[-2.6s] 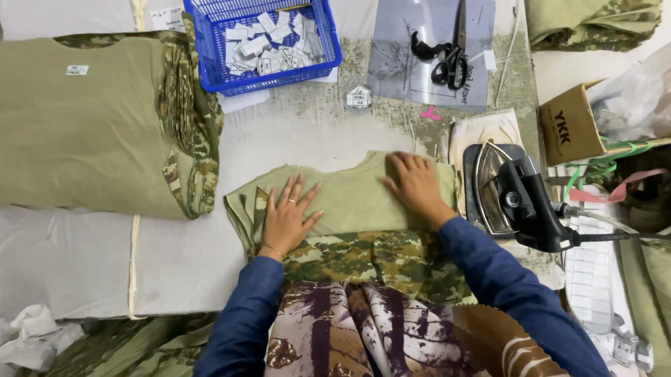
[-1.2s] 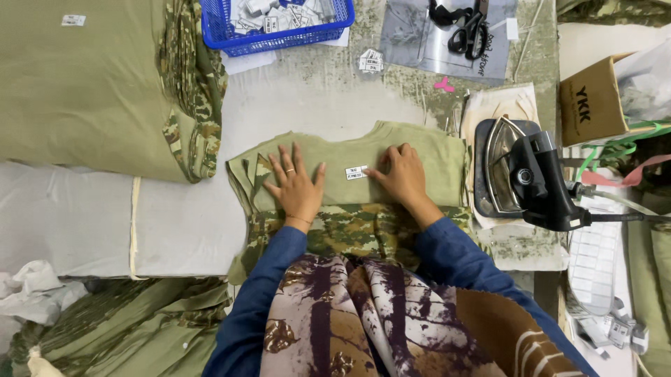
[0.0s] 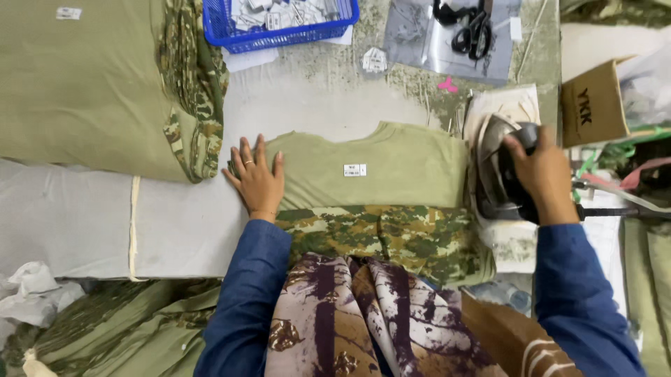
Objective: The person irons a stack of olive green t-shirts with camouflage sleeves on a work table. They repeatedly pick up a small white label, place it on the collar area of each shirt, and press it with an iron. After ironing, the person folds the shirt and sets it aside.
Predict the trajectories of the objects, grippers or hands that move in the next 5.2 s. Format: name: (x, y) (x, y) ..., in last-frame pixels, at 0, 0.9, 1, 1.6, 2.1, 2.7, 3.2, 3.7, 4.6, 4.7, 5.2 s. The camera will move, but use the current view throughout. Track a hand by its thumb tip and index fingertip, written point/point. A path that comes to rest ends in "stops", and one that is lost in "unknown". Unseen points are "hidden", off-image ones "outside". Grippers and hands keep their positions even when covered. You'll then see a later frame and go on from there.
black steam iron: (514, 171) (520, 177) (524, 180) (524, 180) (524, 180) (524, 180) (524, 180) (524, 180) (524, 180) (524, 180) (509, 169)
small white label: hidden hidden hidden hidden hidden hidden hidden (371, 66) (362, 168) stops
olive t-shirt with camouflage sleeves: hidden hidden hidden (359, 217) (356, 173) (359, 171) (353, 176) stops
left hand: (280, 155)/(262, 137) (266, 158)/(252, 142) (276, 161)/(265, 143) (321, 232)/(323, 224) (299, 151)/(288, 151) (345, 185)/(349, 161) (311, 155)/(297, 130) (311, 151)/(298, 131) (352, 175)/(316, 141) (353, 172)/(317, 139) (288, 154)/(266, 136)
right hand: (507, 136)/(536, 136) (513, 149)/(545, 147) (498, 158)/(550, 132) (395, 228)/(397, 216) (412, 136)/(423, 141) (373, 206)/(382, 165) (400, 86)/(404, 65) (367, 67)/(371, 66) (376, 168)/(390, 159) (374, 168)/(390, 161) (487, 141)/(508, 131)

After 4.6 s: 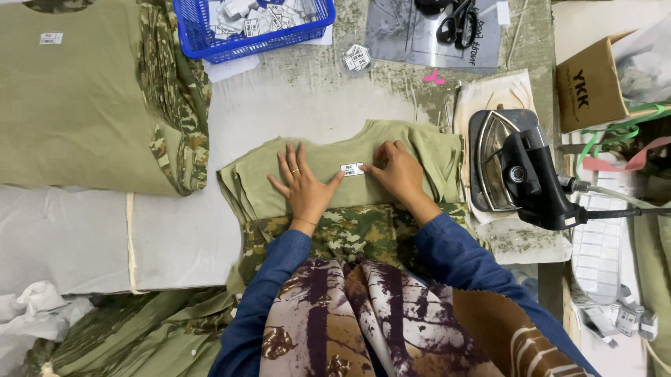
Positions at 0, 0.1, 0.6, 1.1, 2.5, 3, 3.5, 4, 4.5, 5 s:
black steam iron: (520, 173) (520, 173) (500, 162) (379, 164) (517, 180) stops
olive t-shirt with camouflage sleeves: hidden hidden hidden hidden (343, 186) (342, 181) (347, 178) stops
left hand: (341, 177)/(302, 146) (342, 175)/(303, 144) (275, 161)/(252, 145) (256, 163)/(243, 146) (292, 162)/(282, 167) (291, 154)/(288, 154) (290, 148)/(283, 146) (346, 192)/(350, 166) (299, 160)/(279, 137) (298, 158)/(285, 141)
right hand: (364, 169)/(379, 158) (362, 169)/(379, 161) (476, 134)/(497, 122) (346, 164)/(363, 137) (397, 158)/(415, 152) (395, 189)/(398, 176) (411, 137)/(409, 126) (353, 201)/(362, 167) (360, 50)/(364, 52) (373, 42)/(383, 45)

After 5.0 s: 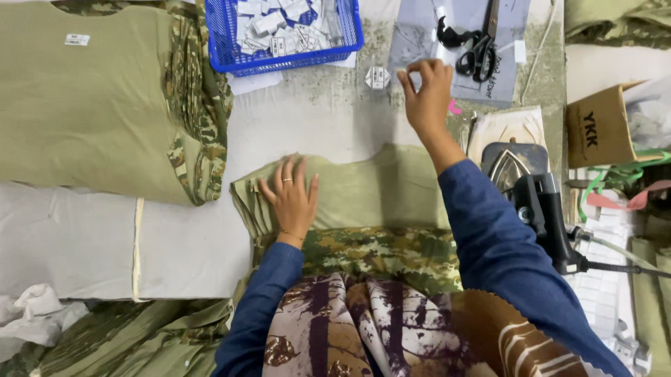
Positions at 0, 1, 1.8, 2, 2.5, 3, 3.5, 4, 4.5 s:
black steam iron: (526, 210) (526, 210) (530, 206) (502, 192) (406, 187) (537, 200) (544, 203) stops
small white label: (403, 71) (366, 189) stops
olive t-shirt with camouflage sleeves: hidden hidden hidden hidden hidden hidden hidden (362, 262) (359, 248)
left hand: (317, 177)/(304, 158) (352, 192)/(322, 165) (283, 178)/(258, 162) (272, 179)/(258, 164) (259, 181)/(250, 164) (269, 182)/(248, 163) (354, 262)/(353, 245) (357, 278)/(352, 265) (296, 270)/(291, 263)
right hand: (400, 70)/(408, 74) (378, 189)/(393, 179) (532, 171)/(556, 170) (487, 172)/(503, 161) (380, 192)/(387, 170) (521, 166)/(577, 138) (361, 255)/(372, 254) (372, 270)/(374, 268) (433, 256)/(433, 250)

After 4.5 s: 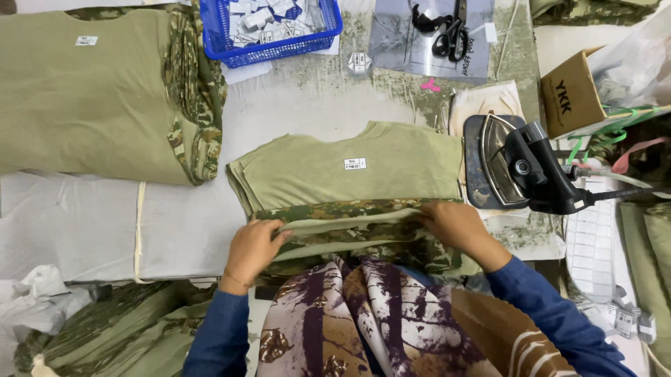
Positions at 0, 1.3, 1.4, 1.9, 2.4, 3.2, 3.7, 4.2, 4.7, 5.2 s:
black steam iron: (525, 168) (525, 168) (525, 168) (525, 168) (525, 168) (525, 168) (525, 168) (525, 168) (525, 168) (494, 150)
small white label: hidden hidden hidden hidden (384, 61) (370, 48) (357, 165) (355, 159) stops
olive t-shirt with camouflage sleeves: (351, 220) (351, 163) stops
left hand: (290, 235)/(285, 231) (351, 213)/(346, 194) (342, 208)/(342, 196) (334, 214)/(338, 206) (310, 155)/(296, 130) (310, 158)/(296, 133) (311, 157)/(294, 134) (343, 166)/(309, 134) (342, 165)/(315, 135) (279, 152)/(259, 138)
right hand: (422, 221)/(423, 217) (403, 170)/(408, 163) (412, 167)/(420, 165) (406, 220)/(408, 214) (381, 65)/(384, 57) (362, 53)/(364, 44) (370, 170)/(367, 156) (365, 165)/(381, 161) (370, 164)/(386, 157) (479, 125)/(508, 130)

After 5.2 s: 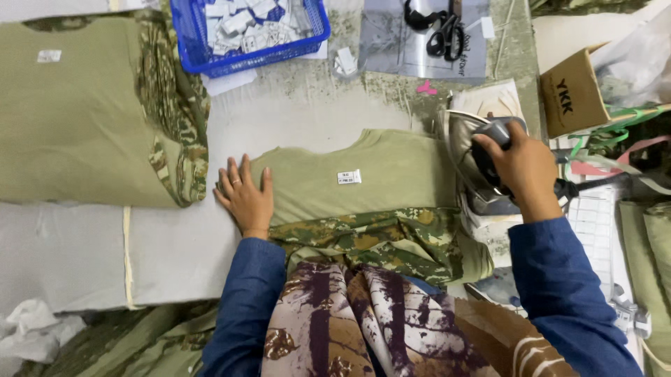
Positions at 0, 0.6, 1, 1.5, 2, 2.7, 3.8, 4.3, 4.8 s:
black steam iron: (493, 160) (425, 165) (522, 170) stops
small white label: hidden hidden hidden hidden hidden hidden (362, 40) (348, 170) (350, 174)
olive t-shirt with camouflage sleeves: hidden hidden hidden (357, 204) (346, 181) (345, 189) stops
left hand: (268, 171)/(246, 157) (245, 175)/(237, 160) (327, 254)/(326, 239) (306, 220)/(302, 207) (293, 157)/(283, 157) (284, 163)/(249, 149) (302, 167)/(283, 146) (344, 176)/(335, 154) (331, 182)/(310, 162)
right hand: (477, 135)/(507, 138) (398, 157)/(424, 143) (516, 134)/(551, 144) (424, 194)/(416, 181) (405, 133)/(405, 127) (401, 125)/(432, 94) (365, 46)/(363, 50) (348, 171)/(338, 165) (357, 174)/(358, 166)

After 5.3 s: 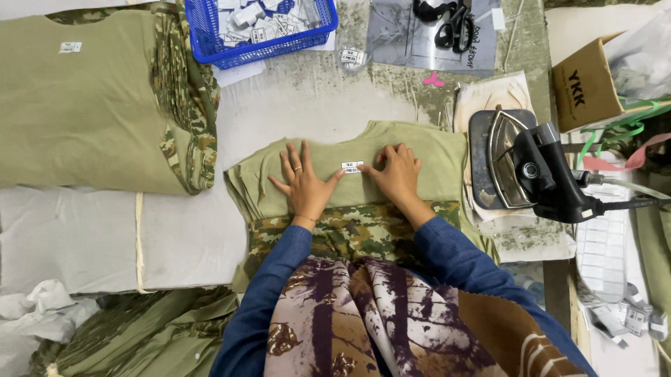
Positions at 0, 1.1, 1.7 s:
black steam iron: (533, 169) (533, 168) (337, 172)
left hand: (340, 174)/(304, 143) (274, 160)/(256, 145) (246, 165)/(237, 152)
right hand: (361, 169)/(382, 164) (536, 131)/(560, 147) (306, 192)/(312, 164)

